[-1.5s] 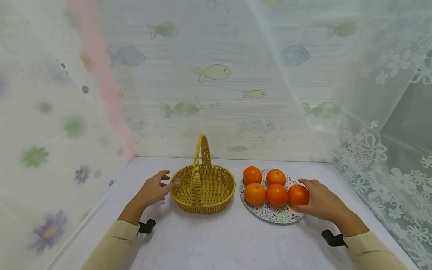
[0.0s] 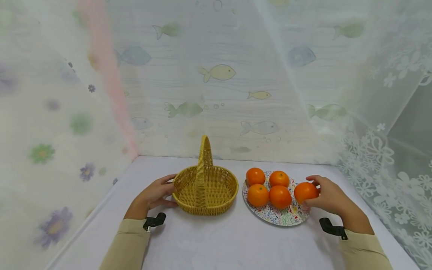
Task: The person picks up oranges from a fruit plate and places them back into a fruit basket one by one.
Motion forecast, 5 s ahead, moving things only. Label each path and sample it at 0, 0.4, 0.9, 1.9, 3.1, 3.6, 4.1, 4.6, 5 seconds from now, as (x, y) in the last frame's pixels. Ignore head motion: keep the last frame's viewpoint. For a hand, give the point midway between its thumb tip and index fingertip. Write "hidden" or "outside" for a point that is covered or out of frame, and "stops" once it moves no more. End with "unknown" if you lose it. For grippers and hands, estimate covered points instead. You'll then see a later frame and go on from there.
orange: (306, 194) (303, 188) (296, 183) (265, 175) (232, 177) (224, 185) (220, 190) (219, 192) (218, 193)
right hand: (301, 191) (298, 189) (293, 183) (262, 176) (230, 178) (223, 185) (220, 190) (218, 192) (217, 193)

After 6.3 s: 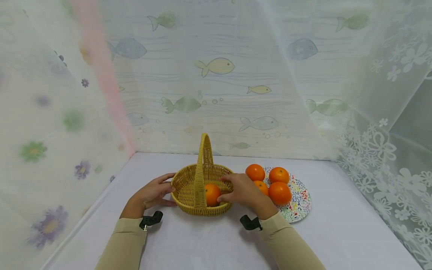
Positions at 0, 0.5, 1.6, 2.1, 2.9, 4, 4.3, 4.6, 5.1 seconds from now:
orange: (261, 188) (261, 188) (261, 188) (256, 192) (256, 192) (254, 182) (248, 179) (243, 177) (235, 179)
right hand: (217, 189) (223, 186) (250, 180) (255, 187) (255, 190) (251, 180) (246, 176) (241, 174) (233, 177)

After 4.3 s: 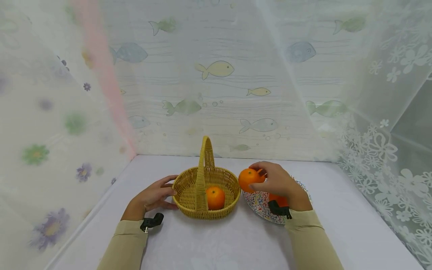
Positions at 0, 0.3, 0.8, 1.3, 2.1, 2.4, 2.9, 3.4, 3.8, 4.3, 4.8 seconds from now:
orange: (250, 180) (245, 178) (236, 180) (230, 182) (227, 186) stops
right hand: (247, 178) (242, 175) (234, 178) (227, 179) (224, 185) (224, 187) (223, 186) (229, 181) (238, 177) (257, 174) (271, 170)

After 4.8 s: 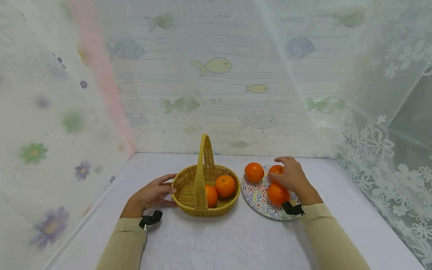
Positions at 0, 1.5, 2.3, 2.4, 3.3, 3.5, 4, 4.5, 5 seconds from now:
orange: (277, 173) (277, 169) (271, 164) (270, 163) (254, 166) (249, 168) (239, 173) (231, 179) (226, 182)
right hand: (270, 167) (273, 166) (267, 159) (266, 158) (249, 162) (244, 164) (233, 171) (226, 177) (221, 181)

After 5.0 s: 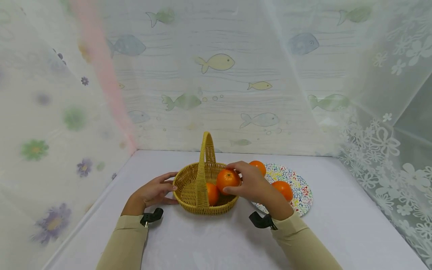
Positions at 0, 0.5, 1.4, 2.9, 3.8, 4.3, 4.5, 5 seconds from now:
orange: (227, 181) (223, 186) (221, 190) (219, 196) stops
right hand: (222, 179) (217, 185) (216, 188) (216, 194) (220, 188) (231, 177) (238, 172) (249, 166)

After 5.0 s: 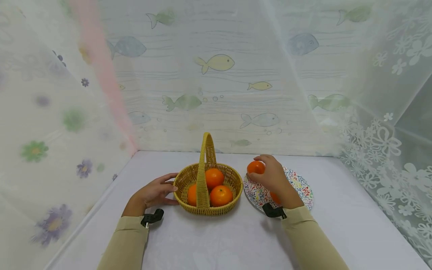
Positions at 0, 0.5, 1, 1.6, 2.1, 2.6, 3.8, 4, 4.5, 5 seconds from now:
orange: (256, 170) (256, 170) (257, 172) (257, 173) (255, 174) (256, 174) (254, 169) (253, 169) (247, 171) (239, 172)
right hand: (250, 166) (252, 169) (253, 172) (251, 174) (252, 175) (251, 174) (250, 164) (248, 163) (242, 167) (235, 168)

